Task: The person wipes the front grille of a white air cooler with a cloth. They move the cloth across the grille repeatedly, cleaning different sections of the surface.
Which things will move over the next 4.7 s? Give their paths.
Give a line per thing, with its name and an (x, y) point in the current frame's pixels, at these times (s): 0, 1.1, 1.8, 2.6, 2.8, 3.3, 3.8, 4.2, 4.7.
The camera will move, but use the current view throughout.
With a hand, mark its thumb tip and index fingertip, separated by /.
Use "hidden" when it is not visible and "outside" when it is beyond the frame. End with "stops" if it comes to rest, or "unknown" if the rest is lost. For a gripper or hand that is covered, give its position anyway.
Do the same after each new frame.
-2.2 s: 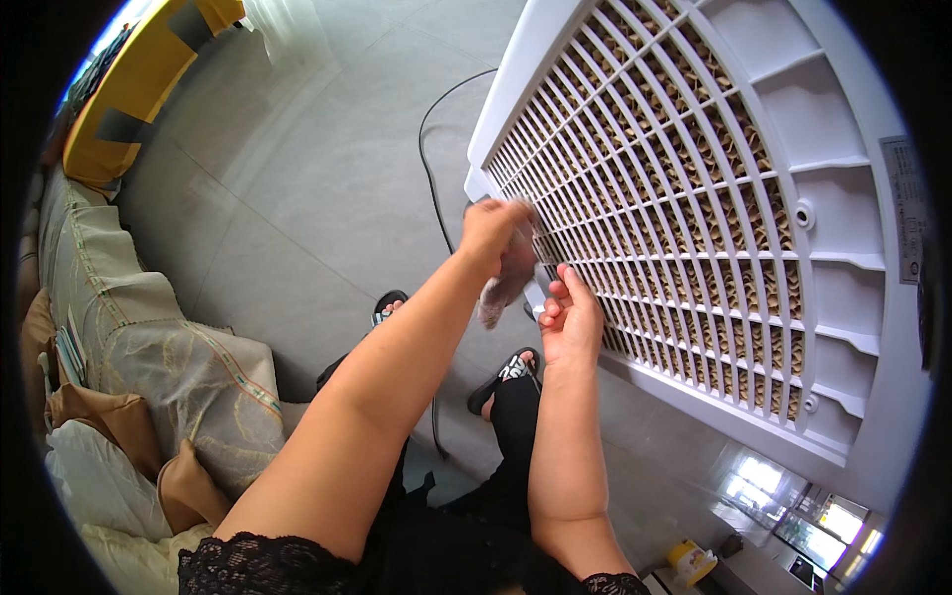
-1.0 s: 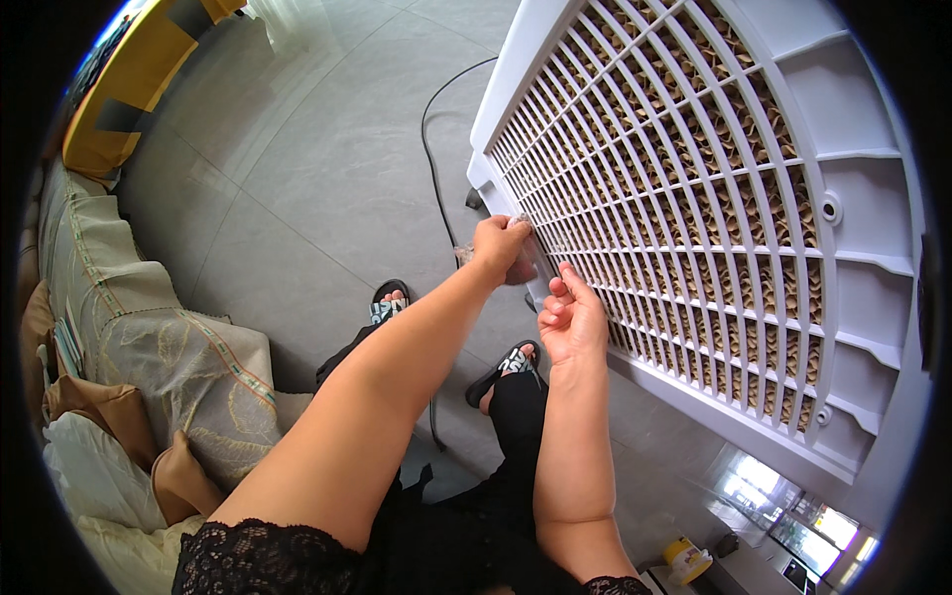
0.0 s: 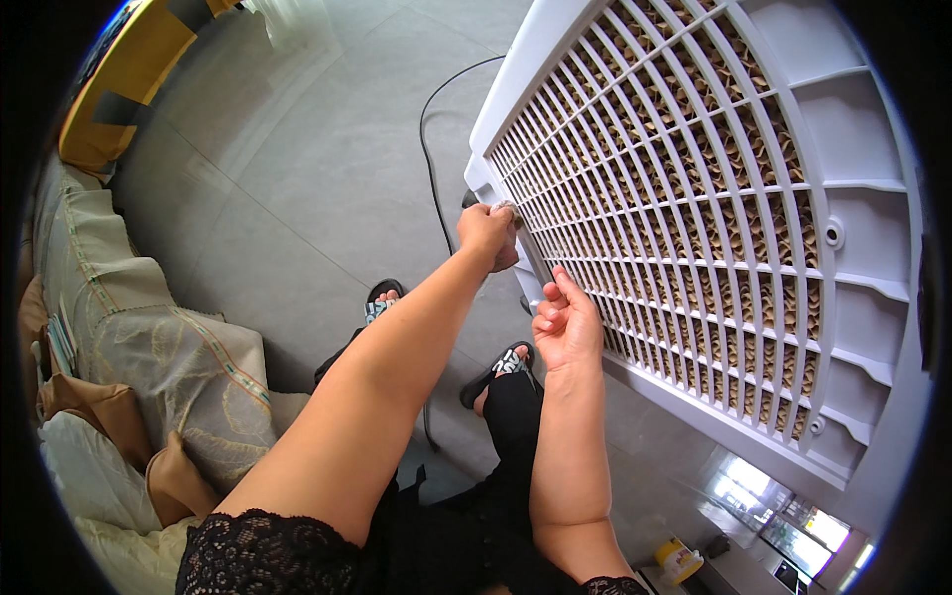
grey-pink cleaning cloth: (506, 242) (516, 243) (530, 254) (557, 284) (547, 282) (530, 361) (580, 324) (702, 290) (710, 290)
left hand: (506, 208)/(503, 220) (525, 214)/(526, 218) (541, 230)/(547, 229) (572, 250)/(570, 243) (562, 243)/(562, 232) (553, 335)/(563, 301) (639, 251)/(630, 241) (768, 194)/(754, 204) (768, 208)/(752, 213)
right hand: (562, 273)/(557, 271) (564, 273)/(559, 270) (574, 276)/(568, 267) (623, 330)/(604, 344) (621, 346)/(605, 357) (557, 377)/(577, 343) (609, 345)/(614, 328) (702, 337)/(684, 316) (702, 340)/(684, 322)

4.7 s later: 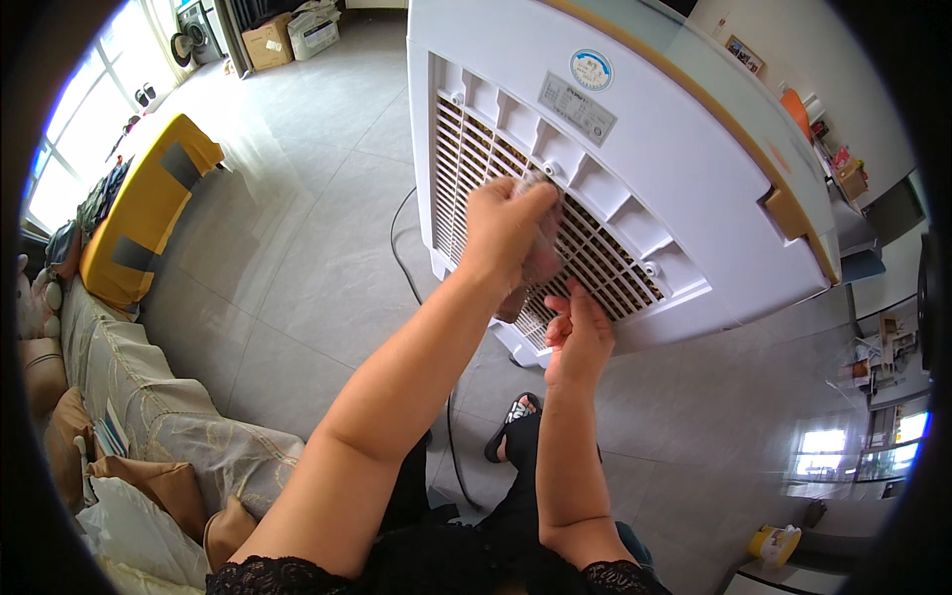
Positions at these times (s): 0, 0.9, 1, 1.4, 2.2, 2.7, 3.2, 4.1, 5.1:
grey-pink cleaning cloth: (540, 247) (517, 184) (523, 167) (526, 244) (536, 242) (523, 239) (536, 255) (524, 246) (523, 258)
left hand: (544, 187)/(543, 195) (540, 160)/(514, 160) (544, 166)/(522, 168) (538, 191)/(528, 201) (535, 182)/(537, 190) (521, 180)/(526, 189) (533, 199)/(536, 205) (527, 196)/(529, 204) (520, 208)/(524, 216)
right hand: (580, 287)/(566, 284) (544, 308)/(534, 308) (542, 310)/(531, 311) (544, 313)/(534, 315) (534, 311)/(527, 311) (526, 311)/(521, 309) (521, 312)/(516, 312) (516, 311)/(512, 311) (513, 313)/(509, 314)

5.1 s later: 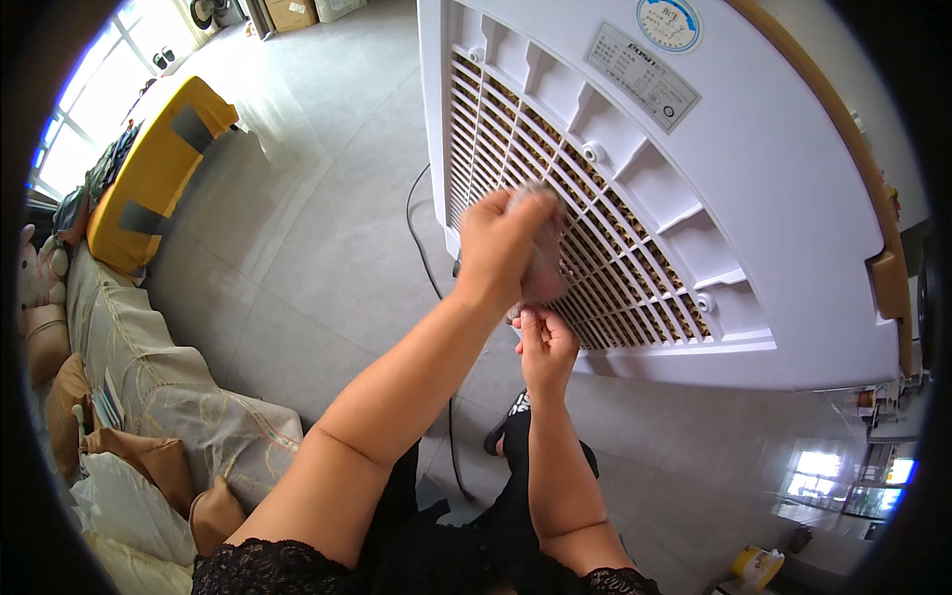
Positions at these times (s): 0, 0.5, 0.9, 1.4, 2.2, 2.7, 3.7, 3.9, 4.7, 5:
grey-pink cleaning cloth: (543, 256) (521, 248) (543, 244) (507, 325) (550, 275) (517, 251) (511, 272) (535, 263) (521, 265) (509, 278)
left hand: (544, 196)/(548, 205) (547, 202)/(550, 209) (568, 194)/(565, 200) (510, 277)/(512, 285) (550, 220)/(548, 226) (529, 208)/(530, 211) (511, 220)/(512, 229) (534, 229)/(533, 234) (535, 224)/(533, 230) (523, 236)/(522, 243)
right hand: (525, 312)/(520, 312) (517, 313)/(516, 317) (521, 312)/(517, 311) (558, 327)/(559, 320) (539, 312)/(543, 306) (536, 312)/(537, 304) (531, 313)/(533, 309) (531, 314)/(533, 309) (524, 313)/(525, 308) (519, 315)/(520, 311)

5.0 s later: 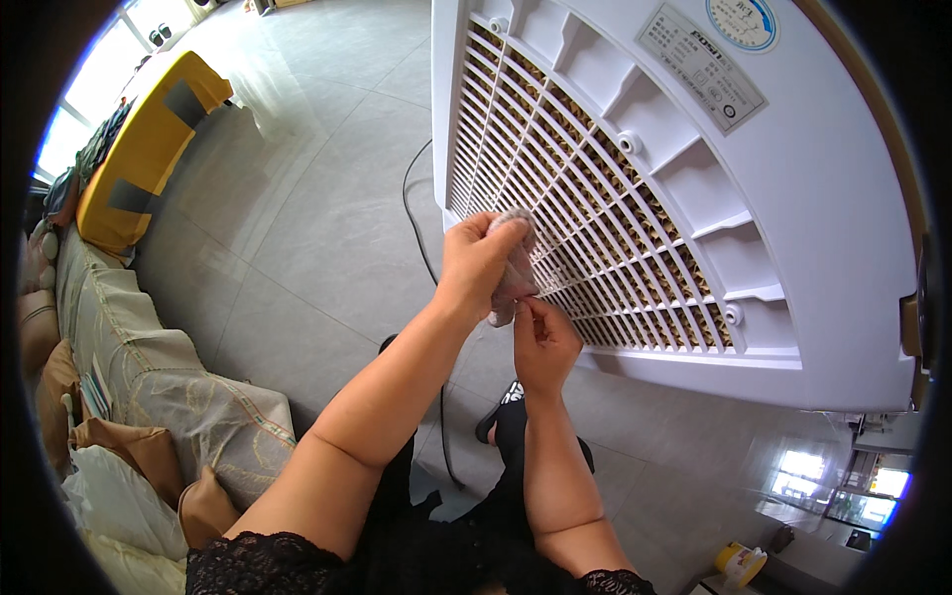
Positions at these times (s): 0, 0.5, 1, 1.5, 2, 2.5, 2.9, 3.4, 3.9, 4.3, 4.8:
grey-pink cleaning cloth: (515, 268) (521, 252) (539, 264) (510, 272) (532, 260) (533, 277) (528, 275) (518, 264) (529, 283) (519, 290) (512, 274)
left hand: (532, 223)/(530, 230) (526, 202)/(530, 214) (544, 222)/(541, 231) (514, 222)/(517, 238) (542, 228)/(536, 237) (541, 246)/(540, 254) (532, 236)/(530, 245) (529, 230)/(528, 240) (532, 244)/(530, 250) (534, 245)/(530, 256) (522, 236)/(521, 246)
right hand: (522, 306)/(523, 302) (519, 305)/(519, 299) (516, 306)/(517, 302) (501, 312)/(500, 311) (497, 315)/(499, 307) (493, 319)/(497, 310) (476, 337)/(487, 320) (496, 338)/(509, 335) (550, 306)/(563, 285) (549, 303)/(564, 283) (554, 310)/(542, 321)

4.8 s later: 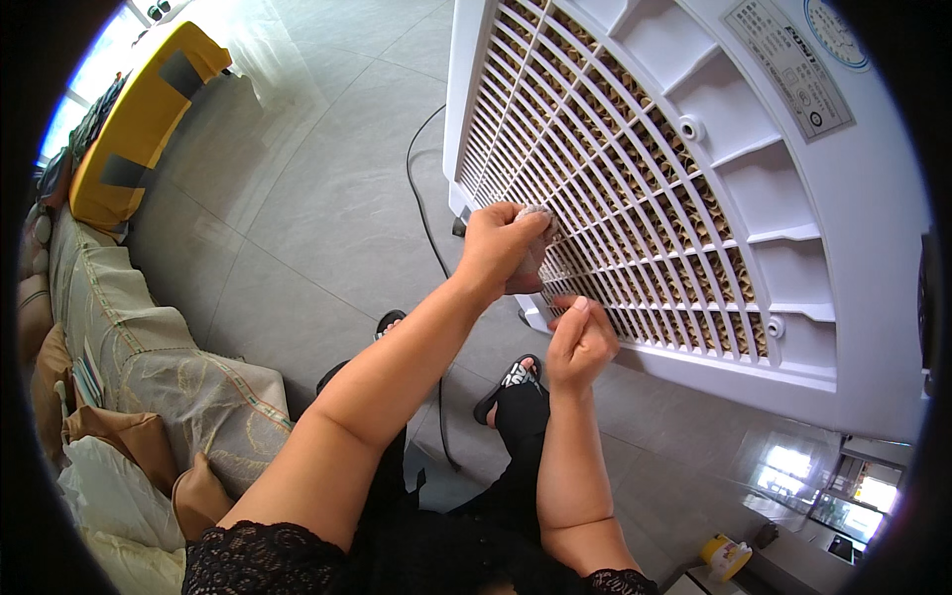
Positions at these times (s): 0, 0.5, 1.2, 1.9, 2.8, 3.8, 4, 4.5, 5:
grey-pink cleaning cloth: (530, 256) (540, 272) (539, 272) (529, 262) (517, 283) (530, 274) (531, 266) (521, 270) (517, 275)
left hand: (543, 216)/(540, 227) (553, 231)/(551, 248) (550, 231)/(548, 244) (541, 225)/(540, 235) (530, 236)/(531, 248) (540, 234)/(539, 243) (536, 231)/(536, 241) (532, 239)/(534, 248) (527, 229)/(527, 239)

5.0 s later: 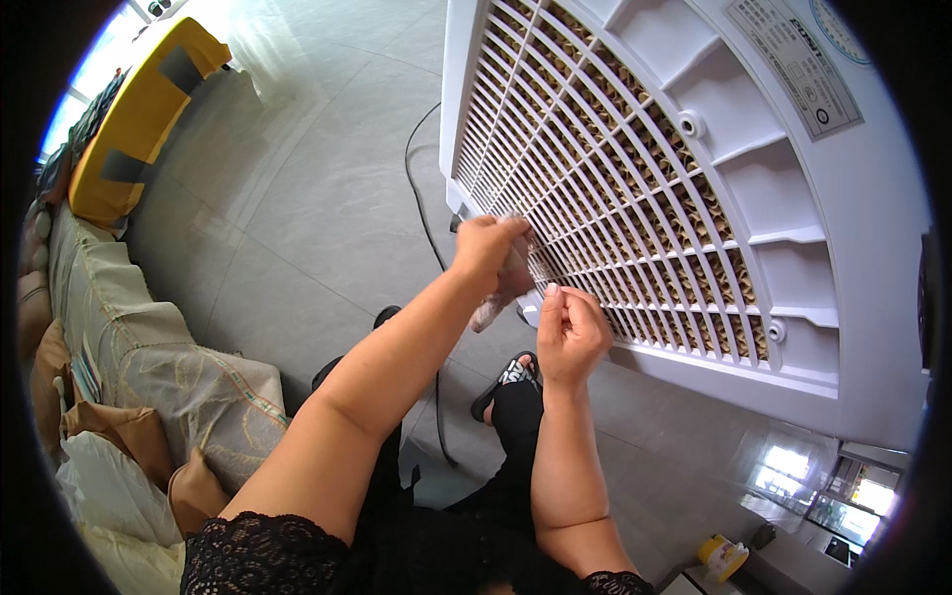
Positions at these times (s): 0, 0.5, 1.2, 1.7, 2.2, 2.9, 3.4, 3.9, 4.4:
grey-pink cleaning cloth: (513, 271) (508, 266) (511, 272) (500, 293) (501, 250) (509, 270) stops
left hand: (523, 225)/(524, 234) (515, 227)/(519, 235) (521, 240)/(521, 247) (525, 284)/(516, 282) (515, 223)/(512, 226) (514, 238)/(509, 236) (520, 245)/(514, 245) (520, 238)/(521, 242) (519, 235)/(519, 241)
right hand: (553, 287)/(554, 300) (553, 286)/(554, 300) (553, 288)/(555, 297) (531, 264)/(524, 262) (495, 329)/(520, 300) (506, 320)/(531, 302) stops

